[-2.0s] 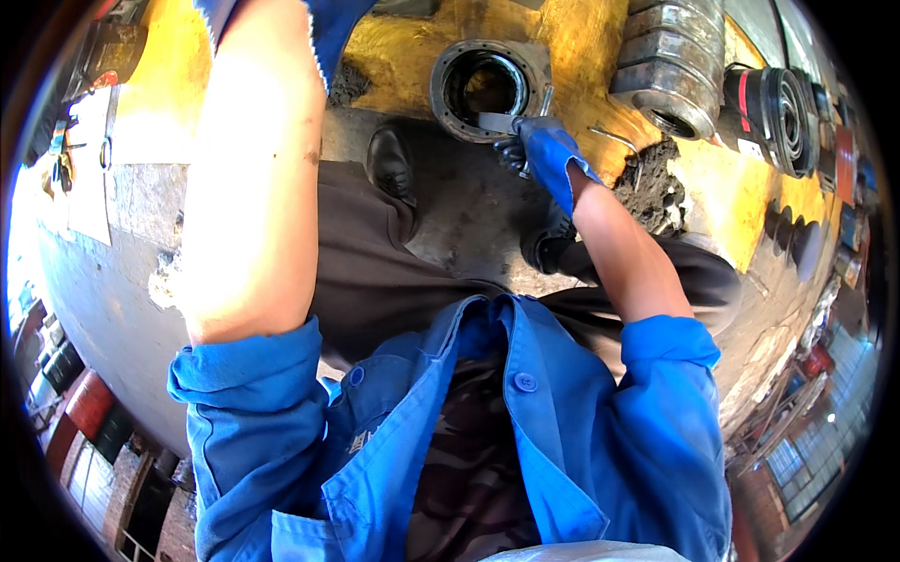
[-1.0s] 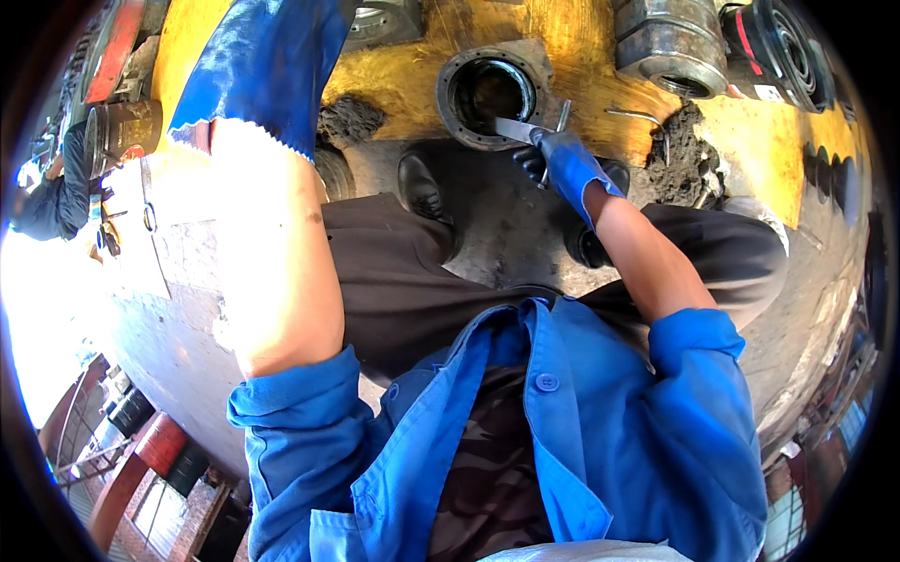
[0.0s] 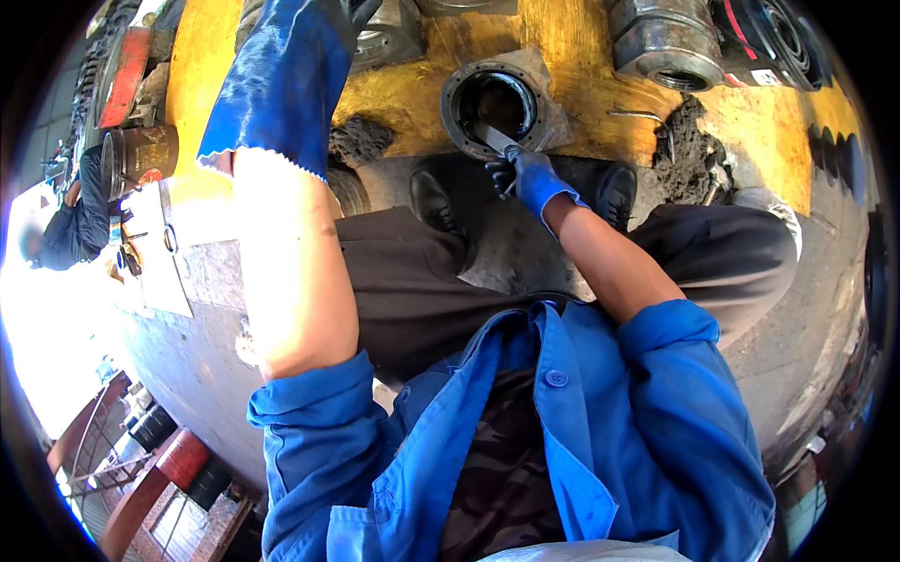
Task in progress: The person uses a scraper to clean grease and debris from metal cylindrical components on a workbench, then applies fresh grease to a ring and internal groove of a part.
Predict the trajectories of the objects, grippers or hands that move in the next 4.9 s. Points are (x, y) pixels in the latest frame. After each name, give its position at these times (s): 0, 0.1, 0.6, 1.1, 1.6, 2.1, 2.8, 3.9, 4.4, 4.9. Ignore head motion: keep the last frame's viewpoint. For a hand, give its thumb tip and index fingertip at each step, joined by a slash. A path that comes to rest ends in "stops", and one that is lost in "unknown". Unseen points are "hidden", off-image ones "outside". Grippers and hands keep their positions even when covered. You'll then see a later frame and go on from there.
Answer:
flat metal scraper with metal rod: (506, 146) (506, 144) (545, 102) (788, 73) (791, 290) (751, 297) (751, 303) (676, 64) (566, 87) (565, 88)
left hand: outside outside outside outside outside outside outside (359, 31)/(359, 17) (344, 19)/(361, 1) (348, 18)/outside
right hand: (506, 147)/(498, 154) (508, 145)/(500, 153) (573, 110)/(561, 116) (813, 113)/(801, 103) (796, 297)/(788, 292) (743, 320)/(744, 316) (742, 319)/(742, 309) (721, 104)/(704, 90) (588, 89)/(588, 111) (585, 88)/(584, 108)

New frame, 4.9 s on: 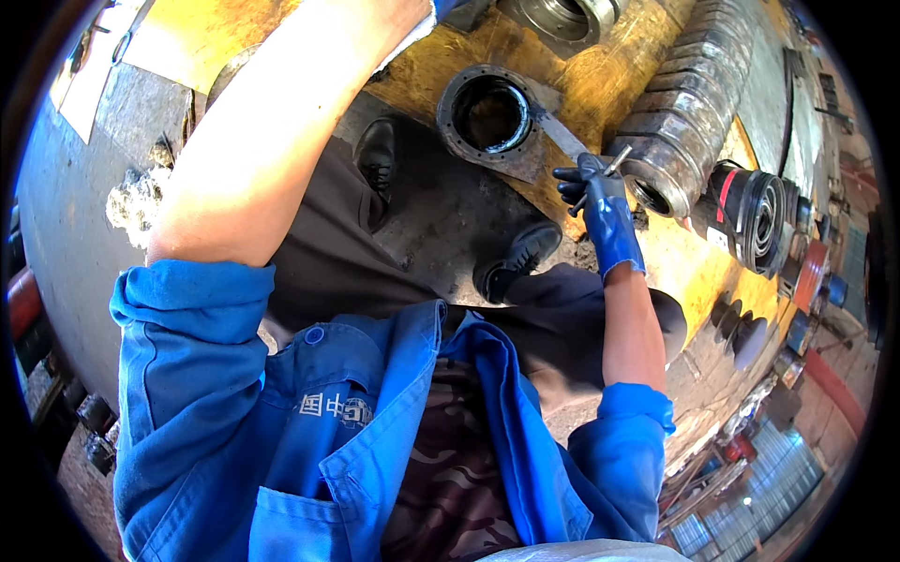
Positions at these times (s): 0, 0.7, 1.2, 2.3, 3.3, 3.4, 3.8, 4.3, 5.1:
flat metal scraper with metal rod: (570, 142) (571, 147) (564, 161) (535, 160) (612, 161) (616, 166) (652, 164) (717, 124) (737, 136)
thin metal retaining ring: hidden hidden (495, 118) (505, 122) (501, 111) (505, 105) (555, 40) hidden outside
left hand: outside outside outside (511, 104)/(503, 101) (511, 89)/(497, 89) (511, 86)/(495, 90) (545, 19)/(522, 26) outside outside
right hand: (587, 154)/(570, 166) (585, 159)/(571, 170) (580, 170)/(566, 176) (530, 163)/(527, 160) (606, 181)/(595, 177) (607, 183)/(596, 179) (657, 174)/(635, 168) (711, 179)/(700, 155) (731, 184)/(718, 156)

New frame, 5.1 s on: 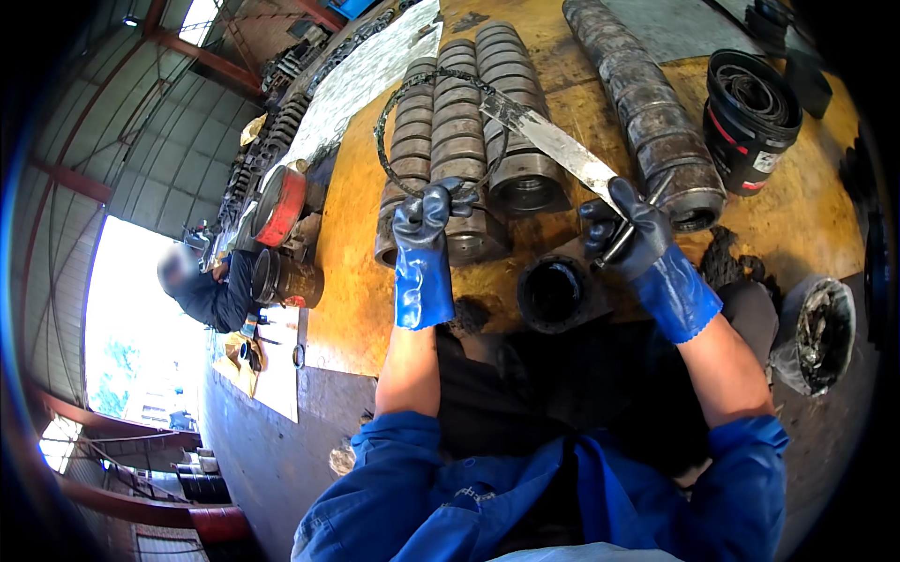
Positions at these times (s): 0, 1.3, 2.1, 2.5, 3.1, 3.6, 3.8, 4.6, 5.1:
flat metal scraper with metal rod: (578, 160) (578, 175) (598, 137) (531, 193) (547, 201) (555, 216) (556, 220) (568, 230) (574, 243)
thin metal retaining ring: (442, 135) (498, 175) (465, 152) (435, 139) (431, 151) (429, 179) (432, 187) (446, 213) (478, 240)
left hand: (429, 193)/(447, 186) (470, 222)/(474, 224) (448, 198)/(462, 199) (434, 187)/(457, 189) (437, 183)/(453, 189) (433, 201)/(449, 203) (427, 207)/(442, 206) (428, 217)/(429, 213) (438, 223)/(436, 215)
right hand: (616, 180)/(595, 182) (622, 189)/(602, 196) (643, 168)/(621, 169) (576, 200)/(552, 207) (591, 218)/(565, 221) (596, 217)/(573, 234) (597, 216)/(574, 230) (603, 223)/(581, 240) (605, 237)/(588, 251)

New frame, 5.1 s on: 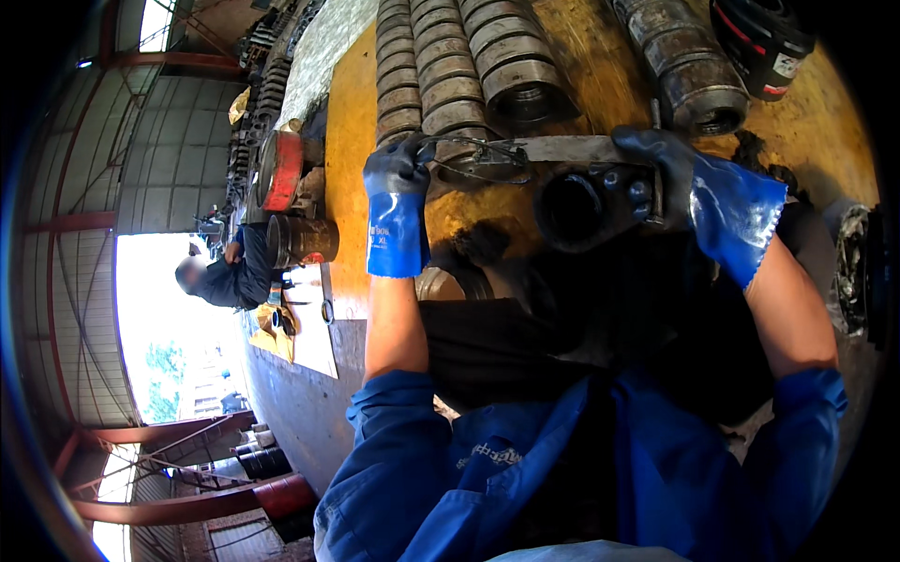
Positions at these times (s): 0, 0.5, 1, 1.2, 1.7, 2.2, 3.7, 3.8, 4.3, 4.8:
flat metal scraper with metal rod: (584, 148) (584, 152) (585, 150) (586, 146) (589, 84) (583, 92) (584, 114) (592, 107) (578, 90) (569, 108)
thin metal retaining ring: (475, 159) (487, 169) (502, 178) (508, 171) (466, 112) (463, 99) (485, 99) (495, 95) (509, 103) (520, 109)
left hand: (426, 148)/(423, 140) (439, 149)/(438, 140) (463, 158)/(464, 152) (470, 160)/(466, 154) (445, 149)/(451, 152) (445, 144)/(454, 143) (458, 130)/(458, 135) (463, 129)/(462, 135) (475, 133)/(468, 142) (482, 133)/(467, 147)
right hand: (620, 138)/(601, 156) (617, 168)/(602, 156) (617, 146)/(600, 149) (619, 134)/(599, 142) (625, 91)/(602, 107) (622, 93)/(600, 116) (609, 122)/(599, 126) (615, 115)/(607, 116) (603, 103)/(595, 102) (592, 133)/(580, 102)

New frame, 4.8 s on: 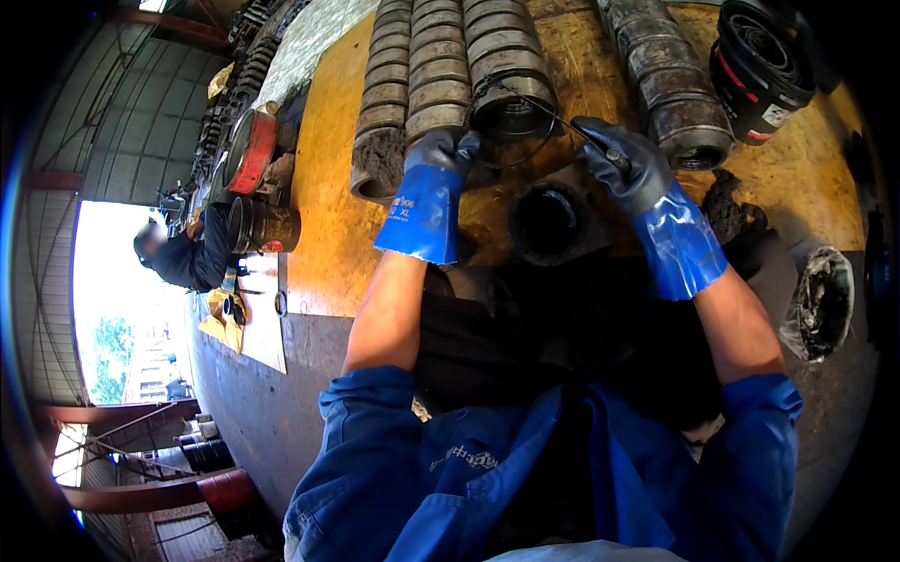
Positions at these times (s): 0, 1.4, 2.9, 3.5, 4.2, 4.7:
flat metal scraper with metal rod: (571, 126) (755, 78) (785, 357) (789, 368) hidden (513, 77)
thin metal retaining ring: (513, 121) hidden (421, 127) (424, 130) (424, 68) (320, 104)
left hand: (473, 139)/(454, 150) (391, 134)/(394, 135) (404, 137)/(410, 144) (403, 144)/(402, 139) (403, 107)/(423, 105) (366, 118)/(374, 118)
right hand: (589, 153)/(583, 122) (749, 60)/(724, 55) (768, 392)/(774, 381) (784, 394)/(783, 384) (859, 223)/(849, 194) (570, 98)/(527, 101)

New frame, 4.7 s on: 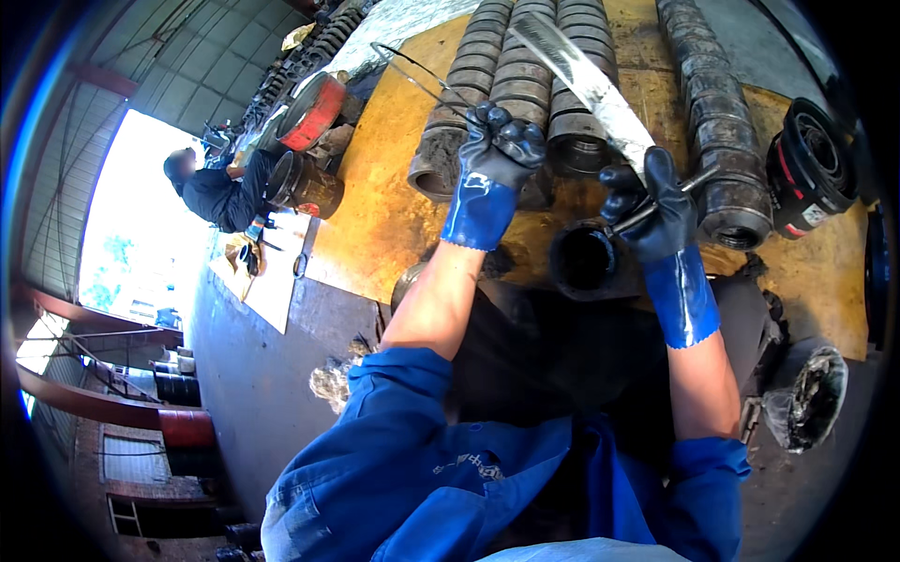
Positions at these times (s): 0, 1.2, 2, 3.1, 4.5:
flat metal scraper with metal rod: (616, 119) (552, 150) (556, 175) (623, 205) (668, 182)
thin metal retaining ring: (429, 83) (422, 99) (409, 108) (517, 166) (555, 147)
left hand: (466, 110)/(476, 113) (479, 105)/(499, 104) (494, 143)/(479, 123) (483, 138)/(484, 136) (512, 154)/(519, 158)
right hand: (659, 153)/(620, 143) (606, 174)/(571, 165) (602, 197)/(566, 207) (660, 214)/(637, 221) (696, 205)/(666, 211)

